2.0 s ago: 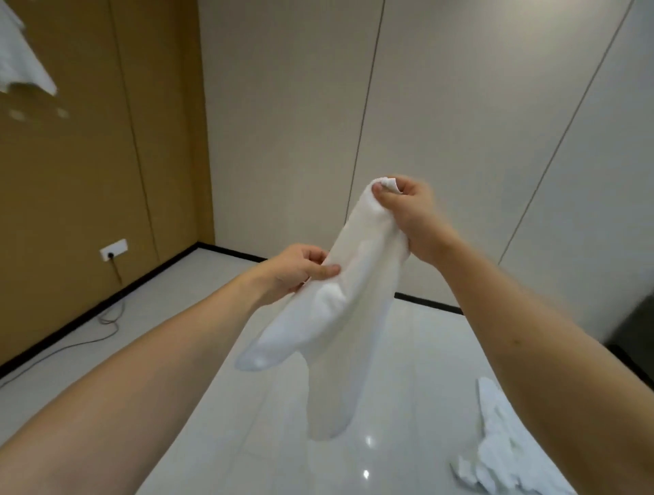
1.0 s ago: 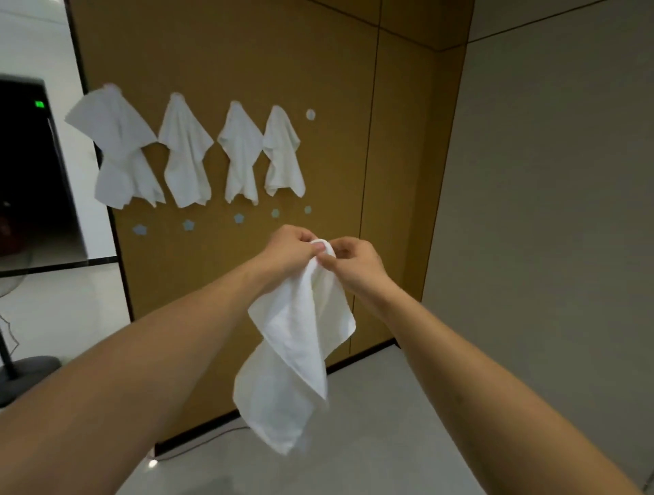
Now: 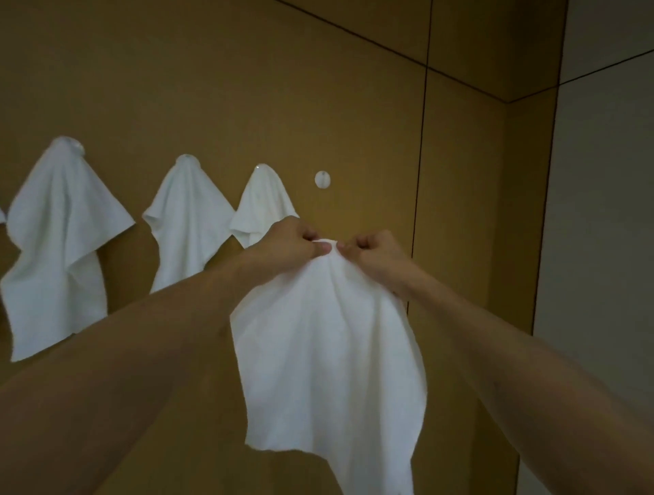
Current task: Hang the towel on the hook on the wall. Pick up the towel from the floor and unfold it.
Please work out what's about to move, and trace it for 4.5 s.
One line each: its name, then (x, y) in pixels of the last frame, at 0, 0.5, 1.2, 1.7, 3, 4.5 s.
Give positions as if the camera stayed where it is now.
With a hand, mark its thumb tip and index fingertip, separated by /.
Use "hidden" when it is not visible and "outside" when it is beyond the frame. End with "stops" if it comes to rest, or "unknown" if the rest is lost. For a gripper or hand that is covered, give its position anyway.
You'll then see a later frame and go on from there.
white towel: (332, 357) (333, 266) (329, 244) (336, 253) (359, 258) hidden
left hand: (329, 242)/(317, 255) (330, 194)/(319, 202) (324, 175)/(323, 177) (329, 211)/(317, 200) (543, 385)/(536, 354) unknown
right hand: (339, 242)/(347, 265) (338, 194)/(342, 203) (331, 178)/(325, 179) (332, 216)/(331, 205) (547, 396)/(565, 366) unknown

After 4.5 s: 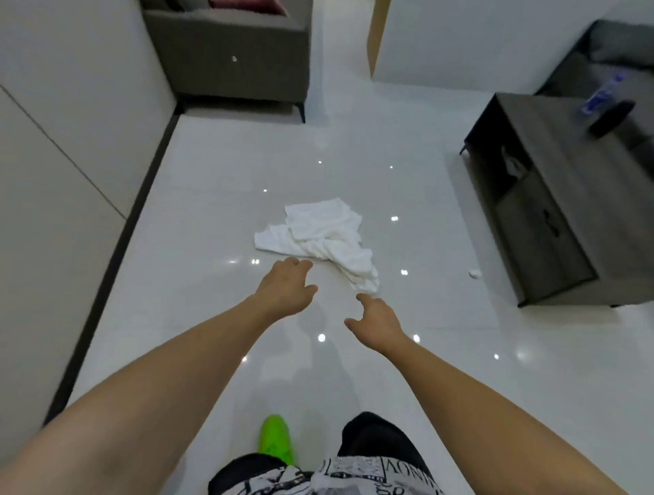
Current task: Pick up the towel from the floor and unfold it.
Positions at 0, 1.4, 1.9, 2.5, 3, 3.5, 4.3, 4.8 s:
white towel: (345, 257) (353, 247) (404, 176) outside outside outside outside outside
left hand: (315, 284)/(308, 260) (344, 251)/(345, 252) (395, 184)/(400, 182) outside outside outside outside outside
right hand: (345, 320)/(360, 295) (359, 256)/(360, 257) (406, 182)/(399, 178) outside outside outside outside outside

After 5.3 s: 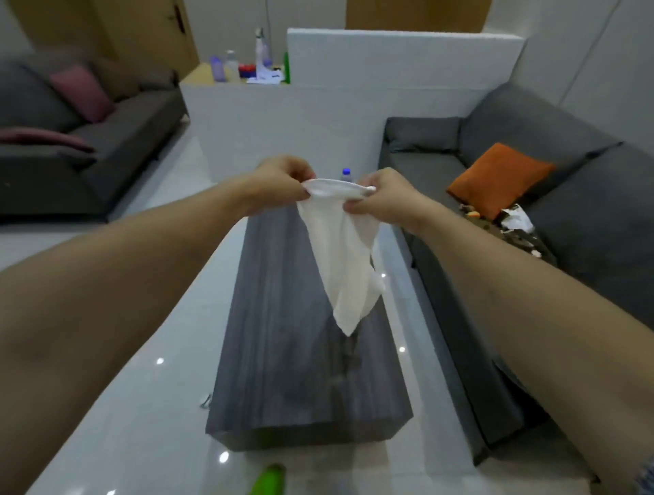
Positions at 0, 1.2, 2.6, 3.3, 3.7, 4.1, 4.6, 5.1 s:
white towel: (342, 250) (317, 227) (297, 302) (290, 312) (291, 310) (294, 319) (299, 336) (284, 339)
left hand: (302, 197)/(315, 189) (252, 142)/(250, 148) (245, 344)/(243, 351) (244, 295)/(241, 299) (249, 306)/(242, 304) (257, 363)/(244, 365) (252, 394)/(243, 391) (207, 328)/(220, 311)
right hand: (347, 209)/(358, 209) (339, 174)/(350, 177) (357, 328)/(352, 331) (339, 280)/(339, 285) (327, 290)/(336, 290) (343, 349)/(352, 352) (357, 374)/(361, 367) (334, 296)/(326, 290)

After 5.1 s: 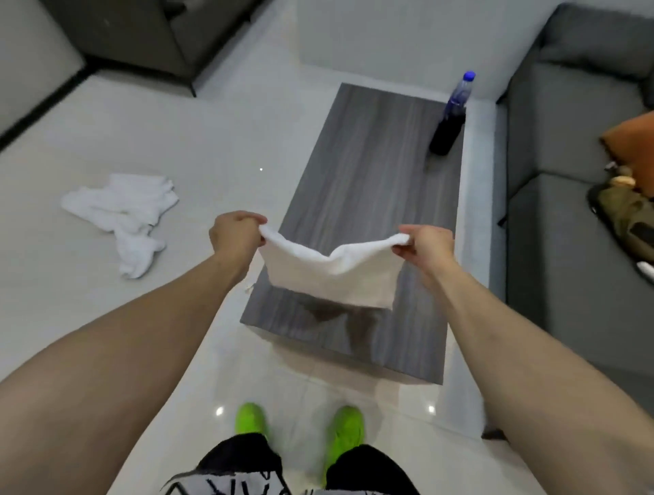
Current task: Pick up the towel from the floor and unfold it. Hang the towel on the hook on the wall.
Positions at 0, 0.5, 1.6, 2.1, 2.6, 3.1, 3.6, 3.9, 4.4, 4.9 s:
white towel: (332, 274) (65, 165) hidden hidden hidden hidden hidden hidden hidden hidden
left hand: (252, 234)/(269, 219) outside unknown
right hand: (406, 242)/(398, 230) (131, 33)/(150, 32) unknown

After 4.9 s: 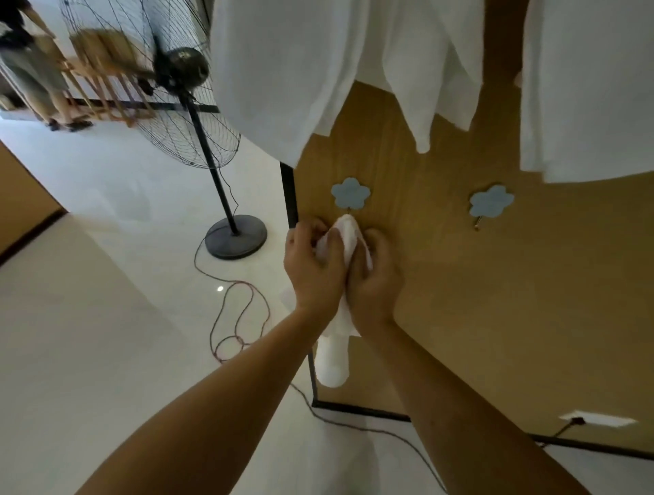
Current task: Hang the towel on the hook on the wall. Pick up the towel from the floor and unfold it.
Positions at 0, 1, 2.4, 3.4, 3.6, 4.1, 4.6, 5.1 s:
white towel: (340, 296) (305, 318) hidden hidden hidden hidden hidden hidden
left hand: (335, 229)/(330, 233) (296, 254)/(303, 256) unknown
right hand: (355, 241)/(354, 238) (346, 308)/(353, 294) unknown

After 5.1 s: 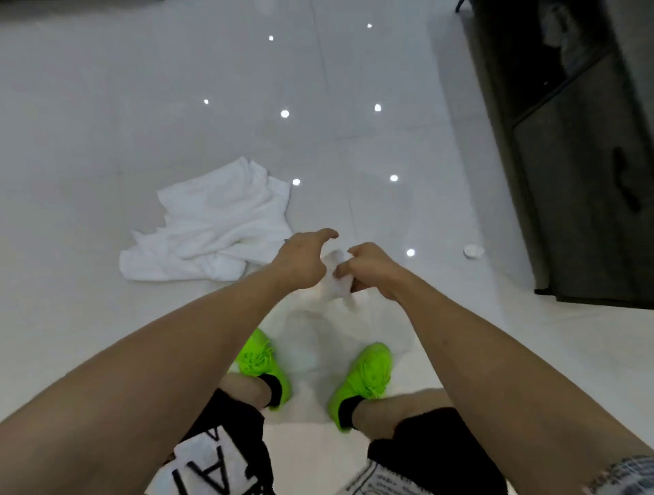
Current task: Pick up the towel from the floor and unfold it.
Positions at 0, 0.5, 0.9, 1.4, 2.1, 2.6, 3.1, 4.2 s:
white towel: (338, 278) hidden hidden hidden hidden hidden hidden outside

